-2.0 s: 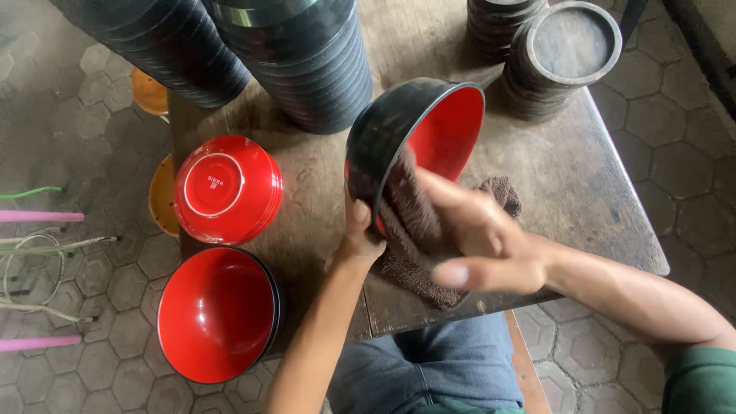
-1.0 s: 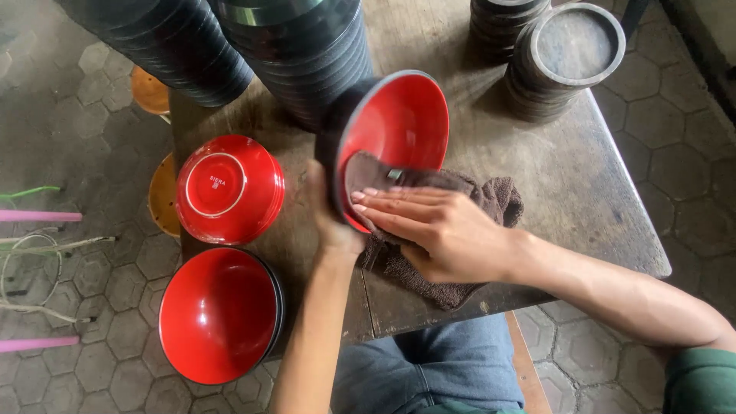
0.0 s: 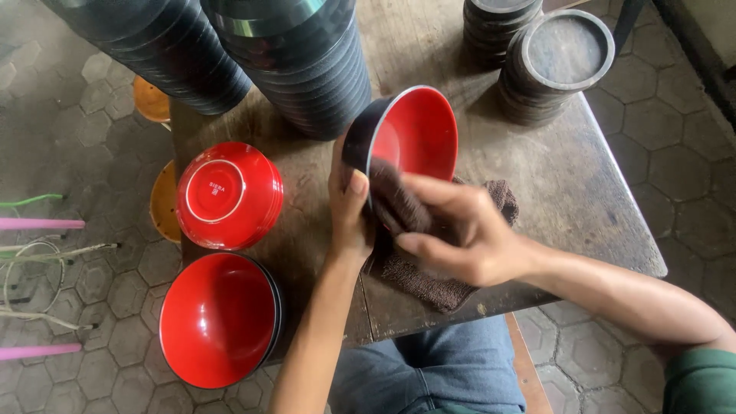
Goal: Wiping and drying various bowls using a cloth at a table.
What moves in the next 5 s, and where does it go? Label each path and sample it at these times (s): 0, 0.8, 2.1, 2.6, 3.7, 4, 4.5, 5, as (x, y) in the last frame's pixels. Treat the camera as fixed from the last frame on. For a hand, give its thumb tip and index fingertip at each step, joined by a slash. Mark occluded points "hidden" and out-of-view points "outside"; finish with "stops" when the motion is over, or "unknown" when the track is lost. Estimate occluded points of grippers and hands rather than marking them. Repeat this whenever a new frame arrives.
black bowl with red interior: (403, 149) (385, 160) (372, 154) (388, 169) (387, 156) (371, 154) (384, 217) (268, 257)
brown cloth: (435, 241) (434, 221) (430, 229) (439, 219) (443, 236) (447, 236) (472, 236) (428, 213)
left hand: (362, 172)/(354, 112) (322, 180)/(367, 142) (326, 191)/(330, 130) (343, 148)/(389, 132) (339, 186)/(334, 115) (370, 205)/(320, 125) (408, 306)/(313, 195) (115, 353)/(159, 293)
right hand: (406, 241)/(374, 182) (388, 240)/(369, 174) (394, 262)/(362, 207) (396, 210)/(396, 133) (382, 247)/(354, 185) (408, 252)/(376, 215) (428, 244)/(420, 251) (296, 237)/(287, 193)

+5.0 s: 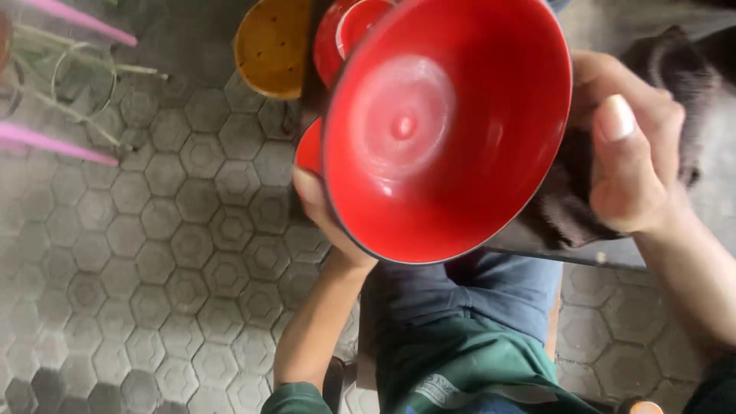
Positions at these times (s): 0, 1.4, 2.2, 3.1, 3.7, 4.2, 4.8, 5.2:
black bowl with red interior: (443, 127) (353, 174) stops
ribbed black bowl with red interior: outside outside outside outside outside (662, 60) (642, 41) (641, 50)
brown cloth: (615, 144) (620, 161) (620, 161) (620, 161) (625, 172) (630, 186) outside outside
left hand: (291, 163)/(353, 118) (510, 236)/(499, 225) outside outside outside (621, 73)/(594, 120) (623, 73)/(610, 103) (612, 75)/(598, 107)
right hand: (597, 100)/(543, 55) outside outside outside (600, 93)/(633, 68) (649, 96)/(665, 89) outside outside

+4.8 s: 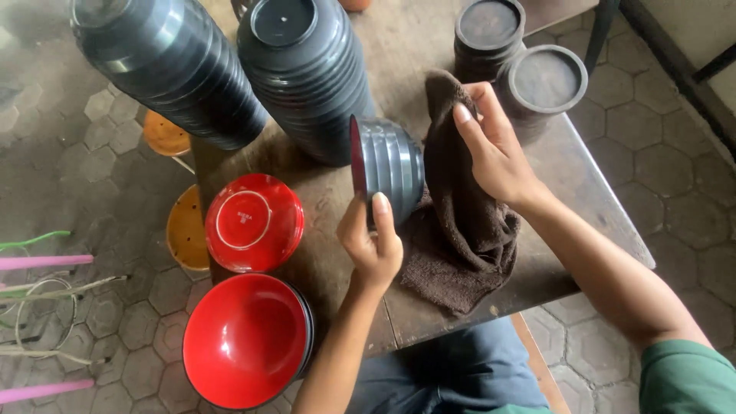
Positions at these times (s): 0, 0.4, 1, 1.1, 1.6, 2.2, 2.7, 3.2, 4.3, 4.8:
ribbed black bowl with red interior: (386, 169) (388, 174) (381, 170) (385, 169) (372, 177) (369, 177) (374, 176) (368, 175) (393, 187) (381, 183)
brown cloth: (460, 213) (453, 211) (464, 220) (467, 216) (458, 238) (461, 224) (465, 210) (463, 215) (436, 206) (432, 205)
left hand: (381, 197)/(395, 210) (374, 201)/(388, 216) (375, 203)/(387, 205) (376, 203)/(388, 202) (367, 201)/(377, 200) (355, 200)/(372, 204) (361, 203)/(375, 207) (361, 204)/(372, 194) (375, 198)/(391, 223) (357, 195)/(376, 231)
right hand: (459, 107)/(453, 109) (479, 128)/(436, 137) (444, 146)/(436, 134) (452, 131)/(459, 150) (459, 153)/(448, 145) (468, 139)/(470, 144) (476, 149)/(481, 125) (489, 120)/(468, 121) (420, 202)/(409, 192) (426, 197)/(409, 190)

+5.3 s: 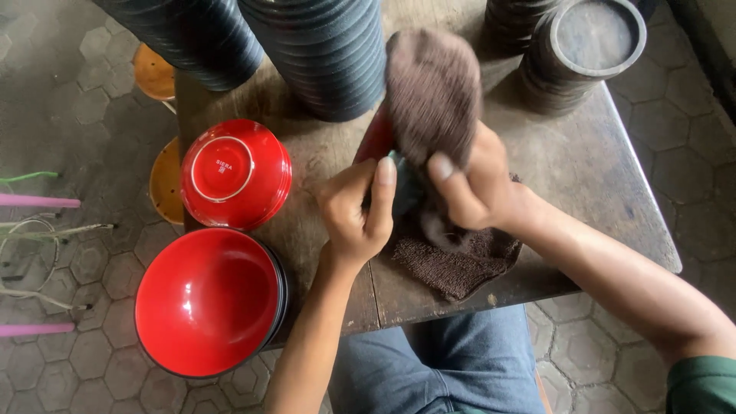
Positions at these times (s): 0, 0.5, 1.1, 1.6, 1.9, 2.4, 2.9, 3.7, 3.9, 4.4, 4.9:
ribbed black bowl with red interior: (391, 155) (382, 134) (395, 152) (395, 145) (391, 165) (379, 142) (409, 168) (390, 165) (386, 153) (362, 141) (407, 175)
brown cloth: (437, 167) (441, 177) (445, 169) (456, 182) (431, 173) (439, 181) (461, 200) (440, 185) (440, 181) (434, 174) (465, 195)
left hand: (379, 153)/(383, 201) (344, 151)/(366, 197) (358, 148)/(368, 204) (352, 145)/(361, 198) (349, 142)/(359, 197) (341, 139)/(353, 191) (412, 164)/(381, 198) (346, 155)/(365, 206) (306, 158)/(341, 198) (291, 146)/(308, 198) (338, 157)/(344, 192)
right hand: (436, 174)/(416, 165) (447, 147)/(426, 142) (454, 138)/(438, 150) (460, 102)/(437, 129) (429, 151)/(411, 143) (428, 149)/(415, 147) (446, 99)/(443, 116) (433, 160)/(411, 105) (445, 125)/(421, 132) (429, 153)/(421, 153) (463, 103)/(458, 129)

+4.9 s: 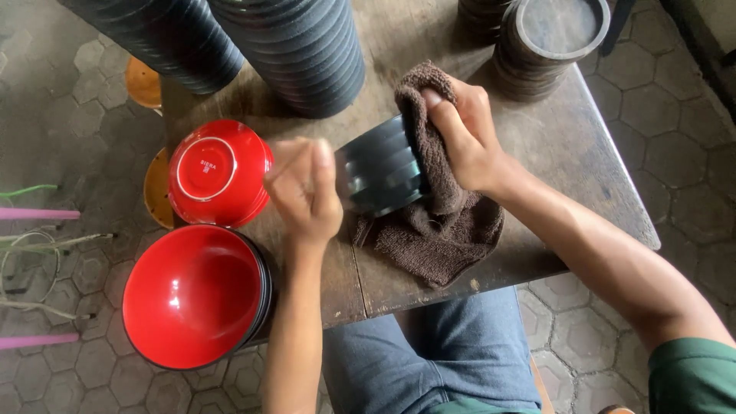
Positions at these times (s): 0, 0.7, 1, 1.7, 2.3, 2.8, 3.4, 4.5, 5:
ribbed black bowl with red interior: (379, 167) (361, 136) (338, 139) (343, 147) (358, 155) (335, 138) (381, 167) (356, 159) (345, 150)
brown cloth: (437, 184) (394, 192) (393, 187) (401, 173) (411, 173) (400, 173) (433, 189) (407, 180) (406, 179)
left hand: (310, 152)/(320, 188) (313, 160)/(333, 189) (287, 156)/(308, 198) (288, 151)/(308, 200) (300, 147)/(331, 198) (280, 149)/(319, 192) (343, 152)/(352, 160) (302, 150)/(320, 198) (296, 149)/(318, 190)
right hand: (428, 94)/(427, 120) (373, 195)/(340, 149) (385, 188)/(358, 149) (400, 145)/(396, 139) (402, 134)/(380, 123) (404, 144)/(377, 118) (422, 96)/(432, 124) (399, 141)/(375, 77) (396, 144)/(375, 89)

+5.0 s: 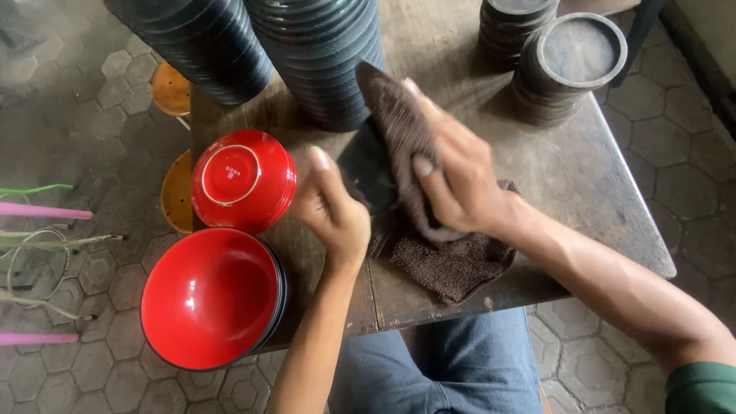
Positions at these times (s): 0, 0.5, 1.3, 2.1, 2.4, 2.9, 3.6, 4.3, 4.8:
ribbed black bowl with red interior: (370, 163) (367, 168) (403, 185) (369, 169) (361, 160) (377, 172) (379, 170) (356, 123) (352, 111)
brown cloth: (428, 193) (424, 200) (450, 214) (423, 203) (426, 188) (438, 192) (442, 183) (445, 172) (422, 214)
left hand: (323, 160)/(340, 200) (319, 150)/(352, 193) (359, 163)/(377, 180) (314, 162)/(335, 204) (298, 158)/(322, 195) (295, 155)/(328, 191) (312, 140)/(341, 125) (284, 145)/(314, 113) (285, 148)/(332, 115)
right hand: (421, 160)/(403, 107) (411, 176)/(382, 124) (436, 136)/(441, 157) (405, 188)/(384, 138) (426, 165)/(403, 117) (451, 156)/(424, 105) (462, 165)/(436, 98) (460, 149)/(461, 141) (423, 220)/(403, 168)

